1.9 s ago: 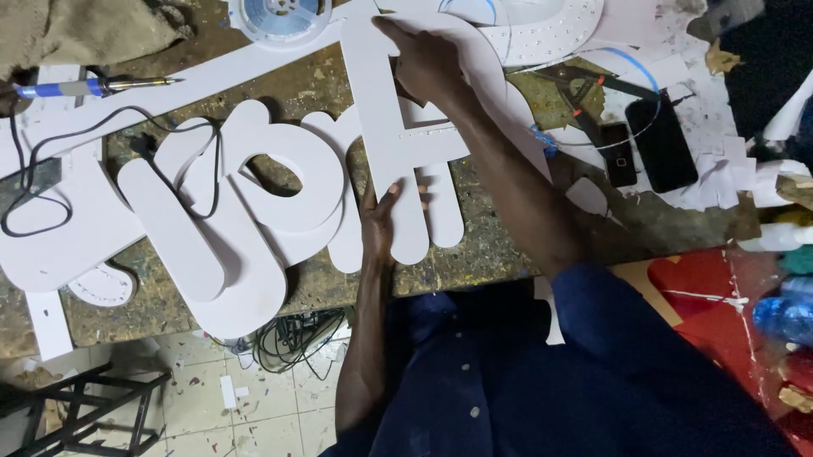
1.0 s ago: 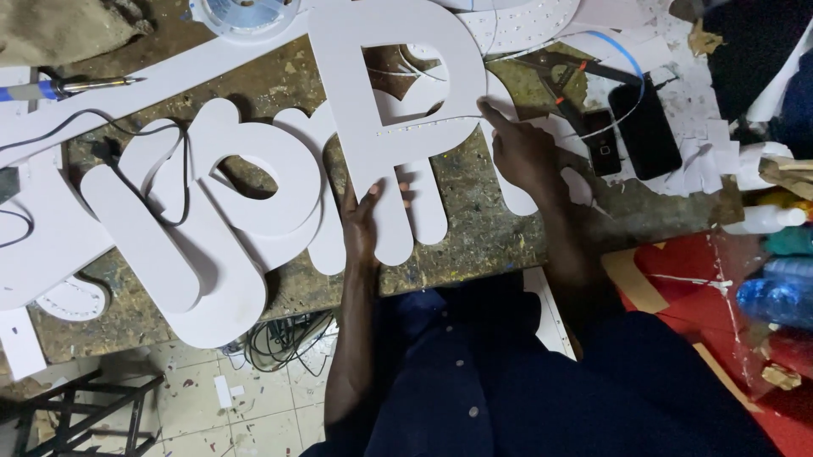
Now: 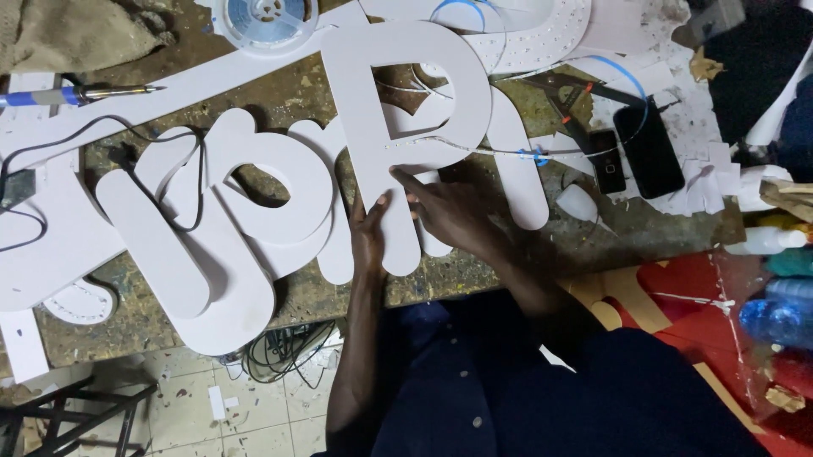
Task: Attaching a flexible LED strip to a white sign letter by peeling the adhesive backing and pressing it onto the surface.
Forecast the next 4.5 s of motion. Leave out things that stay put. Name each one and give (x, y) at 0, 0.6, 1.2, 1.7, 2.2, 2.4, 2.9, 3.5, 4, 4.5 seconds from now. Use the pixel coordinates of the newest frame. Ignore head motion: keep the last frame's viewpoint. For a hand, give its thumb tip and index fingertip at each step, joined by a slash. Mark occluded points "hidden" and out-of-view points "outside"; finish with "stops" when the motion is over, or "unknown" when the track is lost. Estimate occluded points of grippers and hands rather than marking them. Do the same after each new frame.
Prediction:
left hand: (392, 191)/(366, 164) (391, 190)/(367, 164) (389, 191)/(366, 165) (388, 188)/(365, 163) (390, 189)/(367, 162) (396, 189)/(372, 160) (392, 191)/(366, 163) (367, 190)/(364, 175) (370, 192)/(364, 178) (389, 194)/(387, 177)
right hand: (420, 207)/(394, 168) (426, 196)/(402, 160) (421, 200)/(393, 164) (421, 203)/(393, 167) (424, 197)/(393, 164) (416, 189)/(386, 150) (406, 184)/(375, 147) (413, 199)/(384, 167) (386, 90)/(357, 57) (491, 111)/(472, 78)

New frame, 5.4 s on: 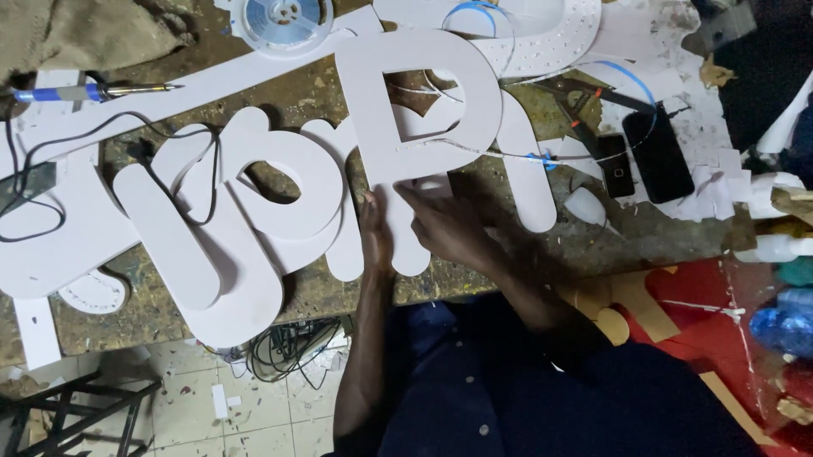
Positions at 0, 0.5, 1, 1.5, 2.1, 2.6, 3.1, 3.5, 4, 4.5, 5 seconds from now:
white sign letter P: (390, 135) (391, 132) (392, 134) (388, 147) (393, 175) stops
flexible LED strip with blue backing: (565, 157) (565, 157) (565, 157) (538, 167) (523, 174) (513, 192) (526, 216) (524, 217) (524, 218) (449, 213) (454, 212)
left hand: (375, 201)/(381, 189) (383, 195)/(386, 183) (388, 188)/(381, 182) (393, 205)/(353, 172) (399, 242)/(398, 203) (407, 239)/(398, 195) (405, 239)/(402, 194) (405, 240)/(411, 198) (408, 251)/(430, 205) (455, 235)/(443, 206) (474, 246)/(455, 206)
right hand: (415, 222)/(393, 184) (433, 267)/(411, 236) (433, 272)/(411, 235) (452, 168)/(452, 151) (450, 195)/(444, 195) (441, 216)/(425, 218) (463, 214)/(452, 209) (459, 216)/(454, 207) (461, 210)/(456, 206) (462, 206)/(457, 202) (473, 204)/(473, 202)

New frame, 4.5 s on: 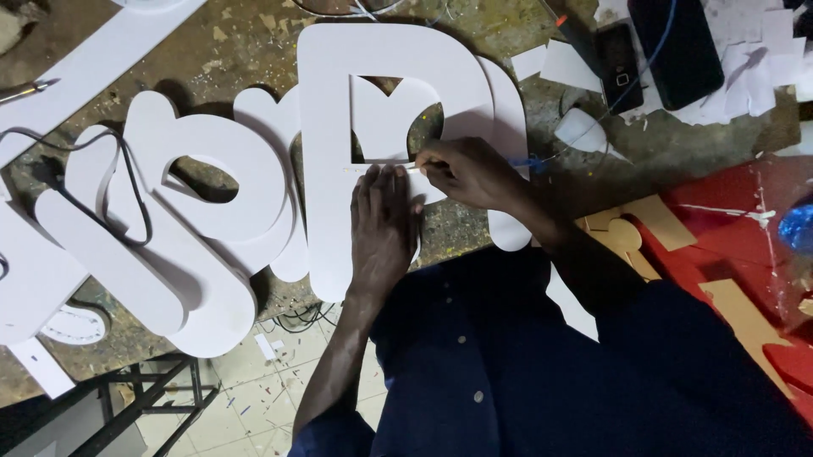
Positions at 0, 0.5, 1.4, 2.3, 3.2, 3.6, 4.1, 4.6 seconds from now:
flexible LED strip with blue backing: (419, 166) (427, 162) (440, 150) (454, 124) (444, 110) (453, 100) (484, 73) (454, 47)
left hand: (423, 203)/(402, 171) (445, 214)/(416, 169) (443, 197)/(433, 161) (447, 138)/(427, 149) (447, 143)/(451, 133) (456, 168)/(454, 134) (451, 170)/(449, 136) (448, 112)/(445, 79)
right hand: (425, 167)/(419, 162) (439, 160)/(439, 157) (442, 150)/(448, 142) (451, 116)/(457, 108) (444, 106)/(448, 105) (453, 101)/(446, 90) outside/(561, 2) outside

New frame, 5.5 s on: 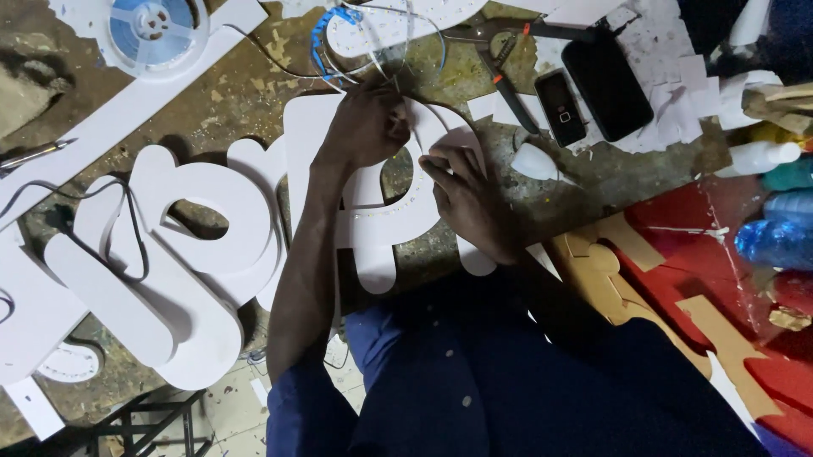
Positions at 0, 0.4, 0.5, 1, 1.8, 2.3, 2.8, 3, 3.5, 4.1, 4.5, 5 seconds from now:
flexible LED strip with blue backing: (414, 140) (416, 138) (415, 138) (413, 130) (404, 128) (390, 124) (387, 123) (384, 124) (359, 118) (350, 122) (347, 125) (336, 113)
left hand: (395, 130)/(390, 131) (406, 125)/(402, 119) (406, 127)/(411, 87) (400, 119)/(395, 115) (392, 120)/(387, 117) (375, 111)/(359, 113) (377, 110)/(360, 121) (372, 116)/(363, 121) (338, 114)/(327, 110) (327, 117)/(310, 119) (328, 121)/(312, 120) (322, 122)/(311, 120)
right hand: (441, 185)/(421, 162) (438, 179)/(417, 148) (437, 181)/(416, 148) (430, 179)/(413, 152) (429, 173)/(408, 141) (426, 169)/(405, 136) (423, 160)/(397, 126) (418, 161)/(394, 130) (416, 156)/(388, 130) (417, 150)/(385, 131) (407, 147)/(371, 132) (377, 136)/(362, 111)

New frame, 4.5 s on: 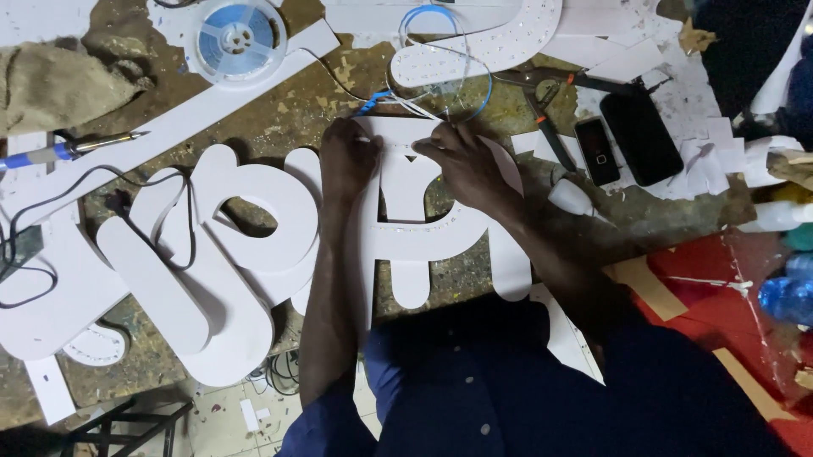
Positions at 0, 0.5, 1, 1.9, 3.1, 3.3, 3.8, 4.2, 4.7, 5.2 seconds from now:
white sign letter P: (368, 209) (368, 209) (390, 199) (395, 208) stops
flexible LED strip with blue backing: (394, 145) (388, 132) (344, 129) (405, 148) (396, 178) (395, 191) (395, 201) (395, 206) stops
left hand: (378, 139)/(362, 137) (375, 139)/(364, 136) (268, 133)/(238, 105) (398, 153)/(400, 150) (388, 202)/(382, 204) (382, 228)/(385, 228) (387, 255)/(388, 225) stops
right hand: (449, 169)/(419, 151) (424, 156)/(415, 131) (448, 141)/(443, 116) (424, 152)/(413, 147) (430, 158)/(410, 158) (432, 162)/(410, 160) (435, 173)/(407, 156) (434, 172)/(406, 156) (431, 200)/(400, 183) (419, 208)/(395, 193)

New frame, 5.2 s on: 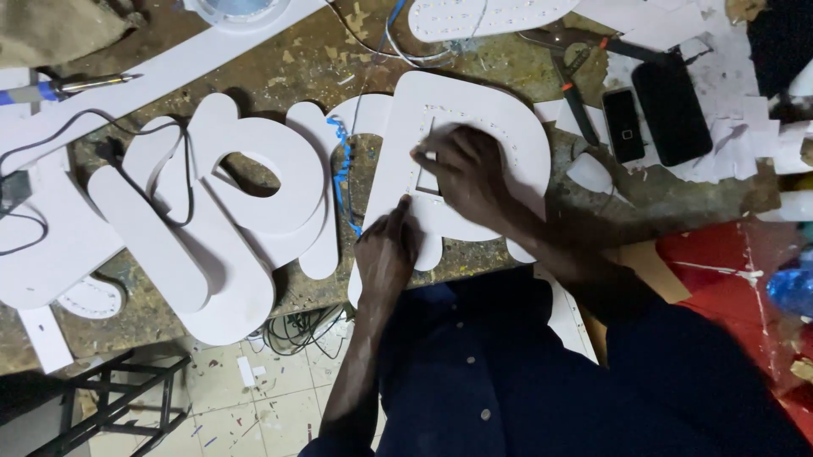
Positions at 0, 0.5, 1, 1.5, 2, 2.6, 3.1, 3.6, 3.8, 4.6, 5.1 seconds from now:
white sign letter P: (404, 176) (426, 150) (485, 80) (467, 80) (452, 92) (500, 43) (478, 69) (448, 93) (445, 92) (438, 93) (438, 97)
flexible LED strip with blue backing: (410, 179) (423, 154) (420, 155) (436, 124) (426, 147) (383, 142) (434, 127) (407, 169) (406, 178) (401, 182) (401, 187)
left hand: (406, 226)/(407, 198) (415, 211)/(416, 179) (351, 245)/(354, 241) (420, 171)/(414, 138) (409, 175)/(410, 171) (279, 236)/(281, 212) (420, 158)/(410, 152) (386, 199)/(383, 203) (385, 216)/(379, 222) (388, 211)/(383, 229) (391, 213)/(384, 232)
right hand: (436, 178)/(412, 161) (448, 212)/(436, 174) (475, 142)/(480, 106) (460, 147)/(464, 111) (454, 159)/(452, 121) (485, 117)/(494, 80) (472, 139)/(475, 101) (456, 158)/(449, 133) (455, 156)/(448, 134) (449, 155)/(422, 131) (441, 171)/(403, 165)

